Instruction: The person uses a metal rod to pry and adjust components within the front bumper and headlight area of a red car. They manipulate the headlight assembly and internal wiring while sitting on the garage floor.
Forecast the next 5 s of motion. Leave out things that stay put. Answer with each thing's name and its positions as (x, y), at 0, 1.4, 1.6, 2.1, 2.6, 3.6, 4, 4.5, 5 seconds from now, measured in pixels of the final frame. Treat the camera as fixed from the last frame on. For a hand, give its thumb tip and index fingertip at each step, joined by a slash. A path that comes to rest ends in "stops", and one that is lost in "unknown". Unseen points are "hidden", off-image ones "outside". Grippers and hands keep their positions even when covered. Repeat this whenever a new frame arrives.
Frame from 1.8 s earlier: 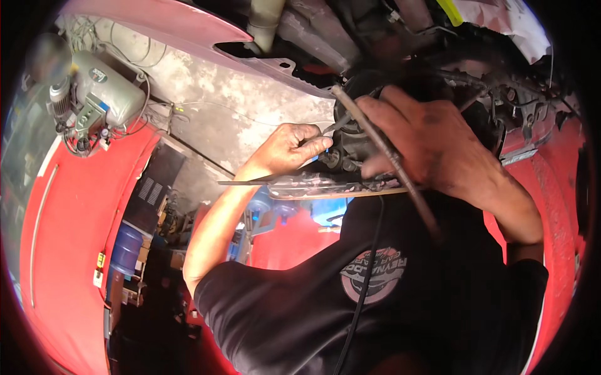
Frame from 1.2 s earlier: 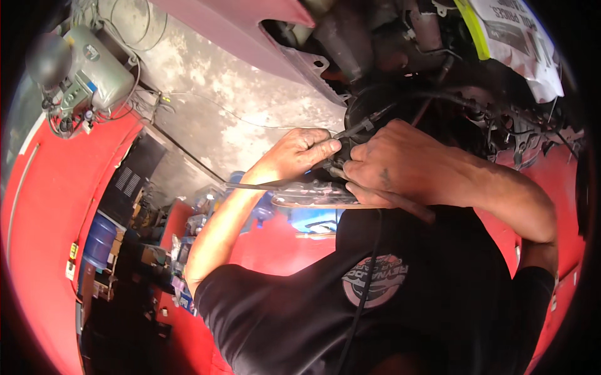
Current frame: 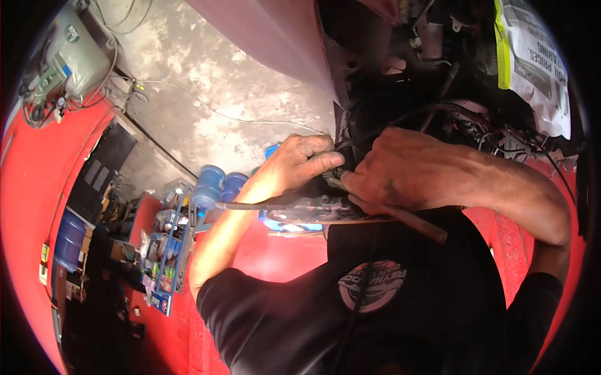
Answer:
metal rod: (389, 209) (391, 212) (388, 215) (387, 214) (384, 211) (422, 220) (441, 212) (429, 194) (427, 192)
car headlight assembly: (347, 200) (347, 203) (345, 205) (344, 204) (343, 202) (354, 194) (370, 185) (365, 186) (359, 183)
left hand: (341, 159)/(324, 163) (341, 161)/(326, 165) (340, 162)/(325, 165) (337, 161)/(324, 164) (336, 163)/(327, 163) (333, 173)/(323, 166) (330, 181)/(314, 173) (329, 180)/(311, 171) (324, 182)/(316, 172)
right hand: (375, 201)/(380, 190) (375, 201)/(381, 192) (375, 197)/(380, 189) (372, 199)/(381, 192) (374, 202)/(383, 195) (400, 211)/(409, 207) (428, 193)/(427, 162) (414, 182)/(417, 147) (407, 180)/(414, 148)

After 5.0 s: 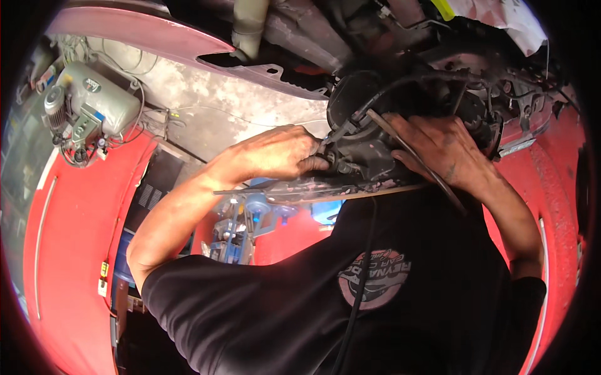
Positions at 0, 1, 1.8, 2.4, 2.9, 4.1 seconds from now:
metal rod: (419, 158) (413, 164) (411, 159) (492, 267) (536, 210) (509, 181)
car headlight assembly: (370, 164) (364, 167) (362, 159) (391, 128) (391, 128) (411, 115)
wired bulb socket: (328, 161) (326, 163) (314, 154) (370, 61) (302, 26) (348, 36)
left hand: (322, 167)/(318, 160) (325, 165)/(298, 159) (310, 153)/(295, 151) (351, 53)/(329, 84) (283, 31)/(288, 33) (519, 194)/(527, 178)
right hand: (400, 151)/(388, 117) (395, 154)/(381, 120) (391, 158)/(377, 122) (464, 257)/(501, 237) (543, 190)/(547, 173) (518, 168)/(510, 151)

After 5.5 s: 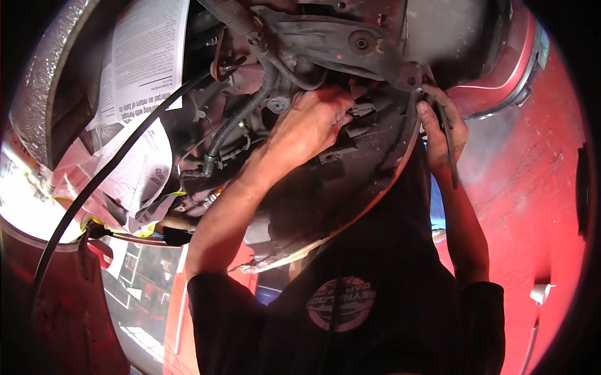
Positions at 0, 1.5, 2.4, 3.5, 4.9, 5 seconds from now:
metal rod: (446, 127) (447, 99) (444, 102) (438, 99) (441, 93) (441, 94)
car headlight assembly: (333, 183) (342, 183) (327, 175) (307, 172) (320, 172) (319, 172)
left hand: (337, 120)/(347, 101) (345, 123)/(349, 106) (355, 105)/(338, 110) (348, 118)/(339, 108) (348, 118)/(347, 106) (347, 119)/(344, 104)
right hand: (420, 104)/(423, 89) (427, 83)/(418, 69) (419, 81)/(412, 68) (410, 81)/(404, 65) stops

